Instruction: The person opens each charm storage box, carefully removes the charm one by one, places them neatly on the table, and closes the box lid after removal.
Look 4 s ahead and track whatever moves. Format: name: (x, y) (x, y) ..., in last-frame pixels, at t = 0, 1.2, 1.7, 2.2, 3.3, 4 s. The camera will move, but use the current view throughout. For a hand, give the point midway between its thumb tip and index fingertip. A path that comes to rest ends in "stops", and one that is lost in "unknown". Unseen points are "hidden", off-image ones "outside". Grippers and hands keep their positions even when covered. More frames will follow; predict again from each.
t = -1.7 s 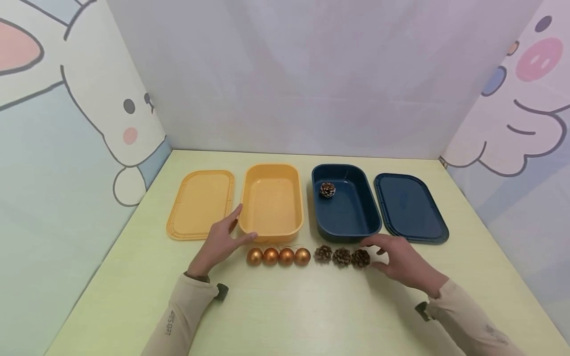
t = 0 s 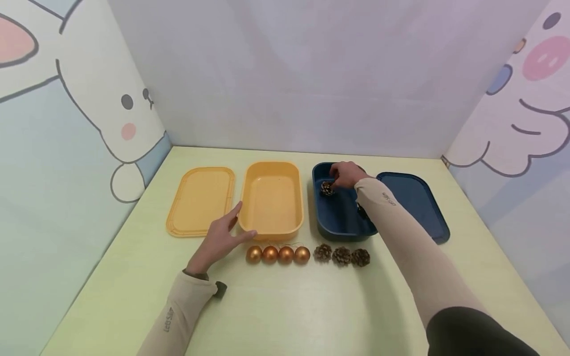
white-tipped brown pine cone: (327, 188) (326, 182) (328, 180) (335, 176) (356, 212) (373, 233)
right hand: (332, 182) (324, 183) (327, 181) (336, 176) (358, 214) (376, 237)

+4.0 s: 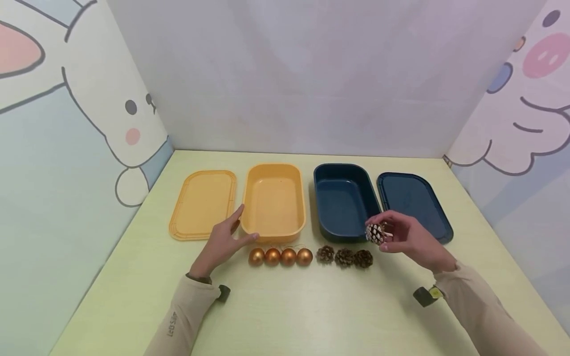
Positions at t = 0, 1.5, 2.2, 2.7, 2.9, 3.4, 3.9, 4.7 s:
white-tipped brown pine cone: (377, 233) (384, 254) stops
left hand: (249, 222) (249, 222) (249, 222) (249, 222) (249, 222) (249, 222) (248, 222) (215, 212)
right hand: (379, 238) (386, 256) (388, 259) (389, 260) (387, 261) (385, 262) (388, 256) (339, 223)

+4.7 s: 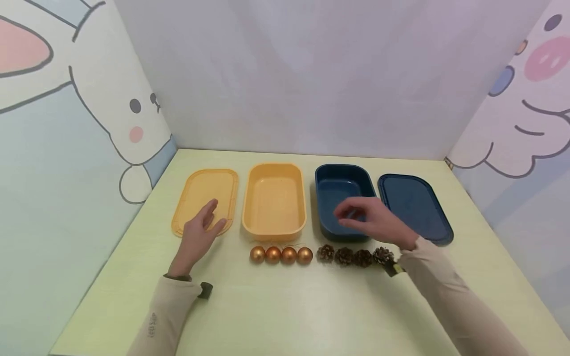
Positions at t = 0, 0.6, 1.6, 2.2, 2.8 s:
yellow plastic lid: (207, 201) (207, 201) (204, 205) (195, 198) (194, 182)
left hand: (217, 210) (173, 213) (171, 218) (156, 202) (144, 182)
right hand: (339, 223) (222, 232) (200, 227) (196, 208) (213, 180)

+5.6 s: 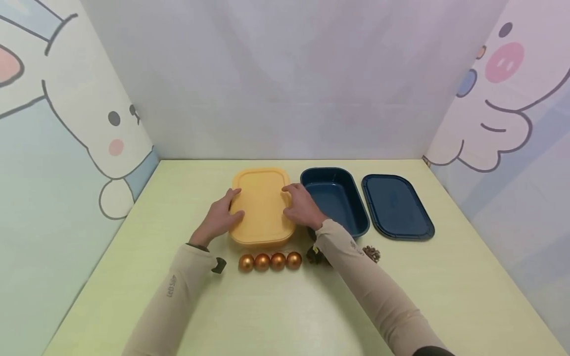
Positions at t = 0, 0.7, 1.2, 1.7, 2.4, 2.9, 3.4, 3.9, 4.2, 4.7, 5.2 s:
dark blue plastic lid: (397, 206) (397, 206) (397, 206) (397, 206) (397, 206) (397, 206) (397, 206) (397, 206) (394, 204) (400, 199) (410, 191)
left hand: (239, 201) (238, 200) (237, 203) (244, 201) (351, 212) (400, 227) (404, 229) (404, 232) (402, 231) (407, 218) (409, 197)
right hand: (285, 200) (285, 200) (283, 202) (288, 201) (351, 183) (403, 190) (420, 207) (426, 219) (425, 220) (438, 206) (465, 179)

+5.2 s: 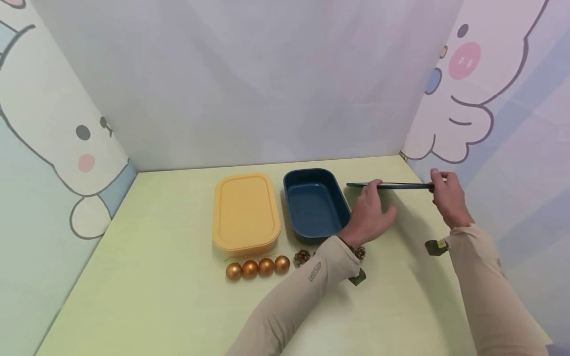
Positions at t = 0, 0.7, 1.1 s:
dark blue plastic lid: (392, 186) (400, 169) (359, 182)
left hand: (390, 192) (378, 180) (335, 168)
right hand: (439, 172) (425, 159) (389, 169)

